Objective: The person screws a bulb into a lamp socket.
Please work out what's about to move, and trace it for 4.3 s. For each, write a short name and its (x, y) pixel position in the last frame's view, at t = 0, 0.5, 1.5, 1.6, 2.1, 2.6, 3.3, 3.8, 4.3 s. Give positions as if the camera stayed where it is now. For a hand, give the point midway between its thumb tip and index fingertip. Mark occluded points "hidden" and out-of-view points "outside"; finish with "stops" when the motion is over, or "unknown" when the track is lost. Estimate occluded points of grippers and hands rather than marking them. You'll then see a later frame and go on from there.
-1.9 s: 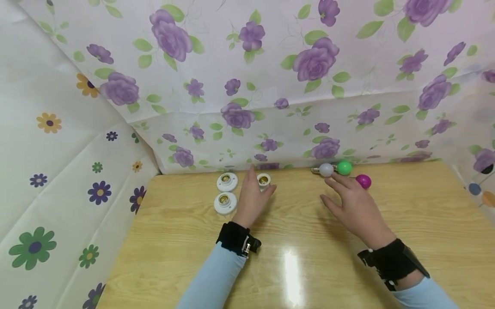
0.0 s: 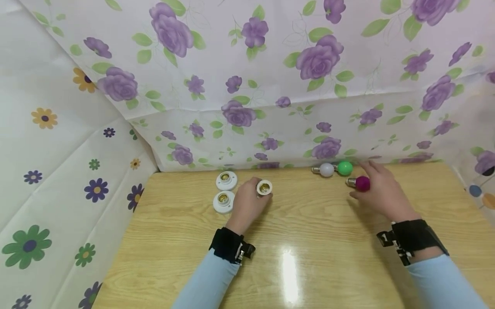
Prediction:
white plug-in lamp socket: (264, 188) (265, 190) (268, 190) (269, 190) (277, 193) (283, 191) stops
magenta light bulb: (361, 184) (361, 186) (345, 181) (340, 182) (323, 177) (310, 175) (292, 184) stops
left hand: (265, 189) (265, 192) (267, 189) (269, 191) (276, 195) (281, 193) (285, 192) stops
right hand: (349, 177) (350, 187) (334, 179) (329, 179) (312, 177) (302, 174) (286, 185) (284, 186) (280, 181)

